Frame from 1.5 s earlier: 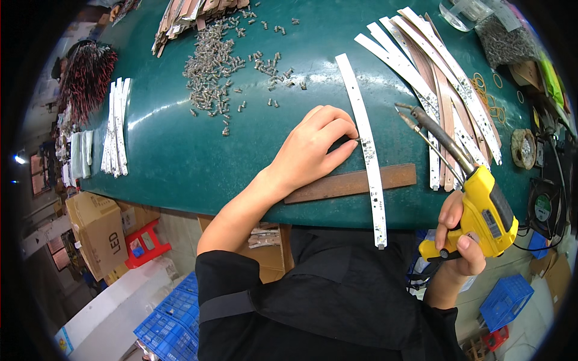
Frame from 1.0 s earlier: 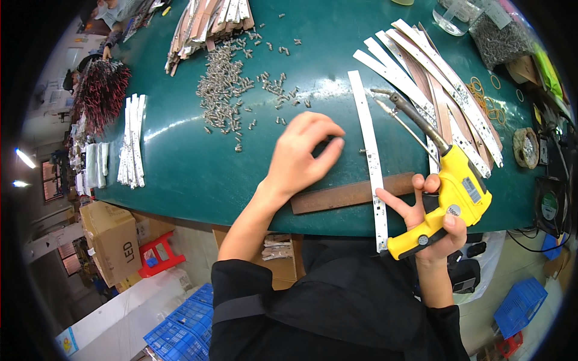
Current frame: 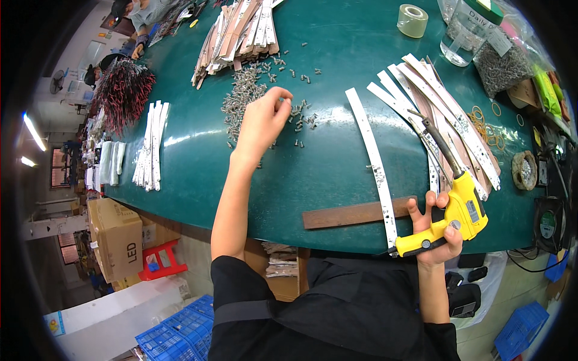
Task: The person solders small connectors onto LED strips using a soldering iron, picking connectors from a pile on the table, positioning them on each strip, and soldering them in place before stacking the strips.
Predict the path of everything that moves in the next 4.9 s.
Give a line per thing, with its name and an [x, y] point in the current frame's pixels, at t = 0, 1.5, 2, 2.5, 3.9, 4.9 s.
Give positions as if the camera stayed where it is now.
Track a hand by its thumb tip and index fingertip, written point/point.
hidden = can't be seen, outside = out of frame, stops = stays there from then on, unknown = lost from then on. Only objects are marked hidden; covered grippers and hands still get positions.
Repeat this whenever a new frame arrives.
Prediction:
yellow soldering gun: [462, 203] [502, 222] [515, 225] [525, 238] [522, 214] [522, 214]
white LED strip with copper back: [377, 167] [373, 163] [184, 165] stops
white LED strip with copper back: hidden hidden hidden hidden [364, 185] [356, 173]
left hand: [288, 105]/[288, 102] [379, 197]/[378, 187] [188, 167]/[185, 163] [389, 154]/[410, 145] [343, 181]/[356, 188] [337, 189]/[350, 186]
right hand: [448, 235]/[449, 190] [483, 251]/[494, 198] [497, 255]/[506, 214] [515, 257]/[521, 223] [458, 270]/[467, 264] [495, 202]/[501, 203]

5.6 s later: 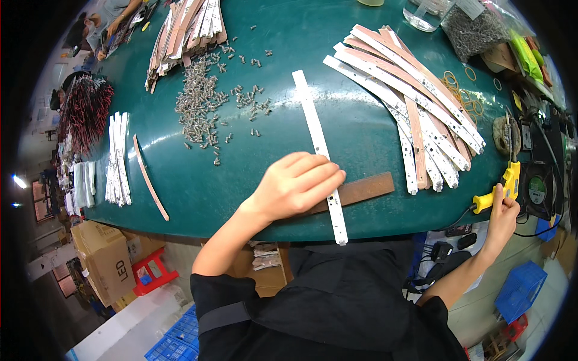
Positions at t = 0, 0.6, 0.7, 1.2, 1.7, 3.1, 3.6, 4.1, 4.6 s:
yellow soldering gun: [510, 179] [526, 185] [527, 188] [513, 220] [411, 181] [441, 204] [413, 211] [416, 208] [425, 204]
white LED strip with copper back: [322, 155] [328, 166] [328, 166] [328, 166] [326, 164] [338, 162] stops
small metal spring connector: hidden [316, 164] [318, 164] [321, 155] [318, 157] hidden [325, 156] stops
left hand: [329, 182]/[340, 173] [314, 168]/[319, 156] [312, 167]/[317, 157] [311, 160]/[312, 152] [312, 160]/[314, 152] [317, 160]/[322, 154] [320, 160]/[320, 152] unknown
right hand: [499, 185]/[504, 202] [514, 202]/[513, 196] [516, 209]/[515, 199] [505, 253]/[504, 185] [414, 213]/[394, 166] [426, 238]/[413, 189] [398, 241]/[409, 181] [402, 240]/[406, 181] [411, 235]/[416, 177]

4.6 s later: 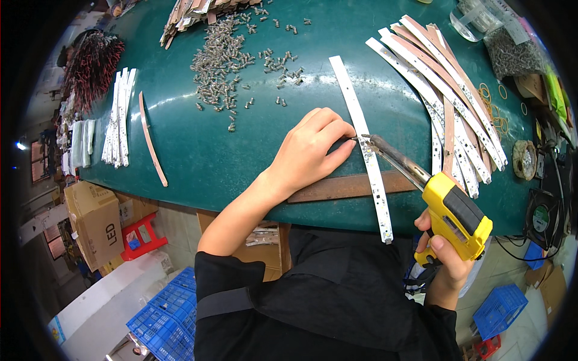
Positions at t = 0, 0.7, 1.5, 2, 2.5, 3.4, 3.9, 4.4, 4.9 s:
yellow soldering gun: [452, 209] [519, 213] [530, 219] [531, 246] [515, 212] [427, 168] [468, 167] [469, 160] [477, 171]
white LED strip with copper back: [368, 149] [364, 137] [158, 125] stops
white LED strip with copper back: hidden hidden hidden [457, 89] [360, 154] [356, 156] [370, 167] [371, 163] [367, 162]
small metal spring connector: hidden hidden hidden hidden hidden [282, 84] [325, 139] [371, 209] [351, 152]
left hand: [347, 141]/[348, 135] [372, 212]/[383, 204] [191, 122]/[204, 103] [433, 92]/[445, 90] [346, 139]/[361, 135] [277, 89]/[276, 81] [353, 178]/[357, 171] [362, 209]/[371, 203] [342, 154]/[349, 145]
right hand: [435, 238]/[443, 179] [507, 234]/[508, 196] [522, 241]/[527, 204] [521, 265]/[531, 232] [506, 245]/[511, 190] [420, 206]/[404, 154] [455, 201]/[450, 143] [458, 193]/[445, 136] [470, 214]/[457, 150]

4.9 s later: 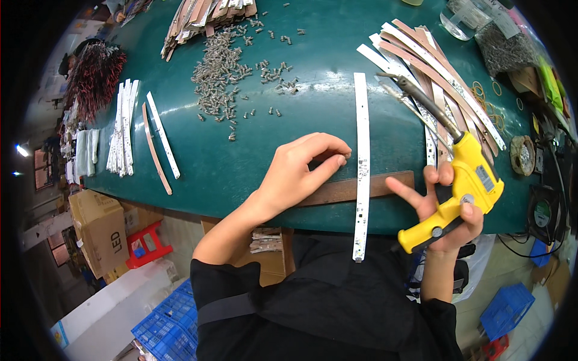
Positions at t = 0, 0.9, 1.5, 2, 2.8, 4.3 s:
yellow soldering gun: [471, 170] [444, 168] [469, 200] [431, 229] [428, 226] [509, 210]
white LED strip with copper back: [363, 167] [366, 164] [349, 169] stops
left hand: [339, 160]/[345, 151] [349, 157]/[358, 151] [334, 163]/[343, 156] [334, 160]/[339, 151] unknown
right hand: [465, 213]/[450, 150] [437, 202]/[422, 148] [460, 234]/[444, 188] [414, 259]/[426, 194] [411, 257]/[416, 195] [482, 219]/[516, 180]

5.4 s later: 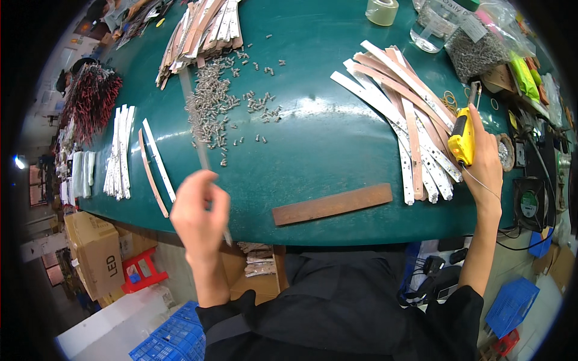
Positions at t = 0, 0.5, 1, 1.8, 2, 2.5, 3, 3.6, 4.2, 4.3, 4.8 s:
yellow soldering gun: [462, 135] [471, 146] [353, 223] [405, 167] [405, 174] [407, 169] [407, 169] [441, 190] [413, 215] [413, 215] [479, 211]
white LED strip with copper back: [203, 158] [170, 165] stops
white LED strip with copper back: [417, 86] [430, 87] [330, 161] [330, 168] [333, 172] [331, 171] [332, 172] stops
small metal spring connector: hidden hidden hidden [276, 125] [300, 159] [323, 162] [325, 165] stops
left hand: [212, 190]/[210, 178] [184, 166]/[178, 161] [312, 177]/[320, 158] [272, 130]/[269, 126] [297, 159]/[295, 151] [316, 165]/[319, 158] [318, 168]/[321, 163] [319, 171]/[323, 164] stops
right hand: [462, 148]/[470, 107] [470, 161]/[486, 116] [351, 240]/[371, 189] [411, 191]/[388, 158] [403, 198]/[385, 165] [400, 197]/[384, 157] [398, 197]/[383, 157] [432, 222]/[415, 172] [397, 246]/[403, 187] [396, 246]/[401, 187] [454, 234]/[476, 173]

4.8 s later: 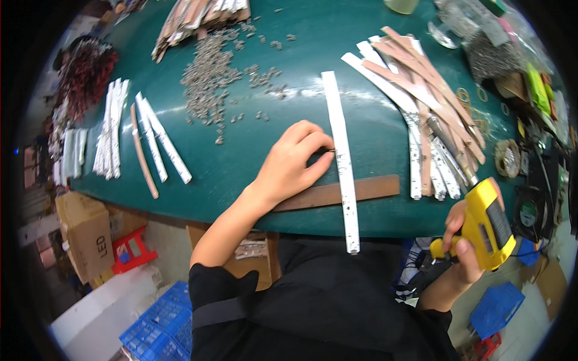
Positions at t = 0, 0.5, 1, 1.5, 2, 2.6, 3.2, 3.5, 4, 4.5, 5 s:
yellow soldering gun: [486, 217] [473, 151] [450, 204] [365, 230] [448, 217] [418, 175] [418, 175] [418, 175] [417, 175] [417, 176] [415, 170]
white LED strip with copper back: [343, 161] [343, 161] [327, 159] [173, 140] stops
white LED strip with copper back: hidden hidden [410, 108] [321, 158] [343, 155] [339, 152] [340, 151] [341, 151] [344, 152] [344, 154] [370, 162]
small metal spring connector: [331, 151] [322, 145] [311, 139] hidden hidden hidden hidden hidden hidden hidden hidden
small metal spring connector: hidden hidden hidden hidden hidden [273, 75] [331, 137] [333, 140] [338, 144] [338, 146] hidden
left hand: [326, 154]/[329, 146] [320, 166]/[332, 156] [323, 208]/[342, 203] [179, 163]/[193, 145] [340, 211]/[360, 173] [272, 76]/[269, 67] [326, 139]/[329, 131] [327, 143]/[329, 135] [331, 145]/[333, 139] [330, 147]/[335, 140] [325, 149]/[334, 145]
right hand: [460, 238]/[485, 178] [468, 163]/[489, 128] [440, 206]/[474, 171] [358, 241]/[386, 194] [418, 236]/[450, 177] [404, 201]/[403, 151] unknown

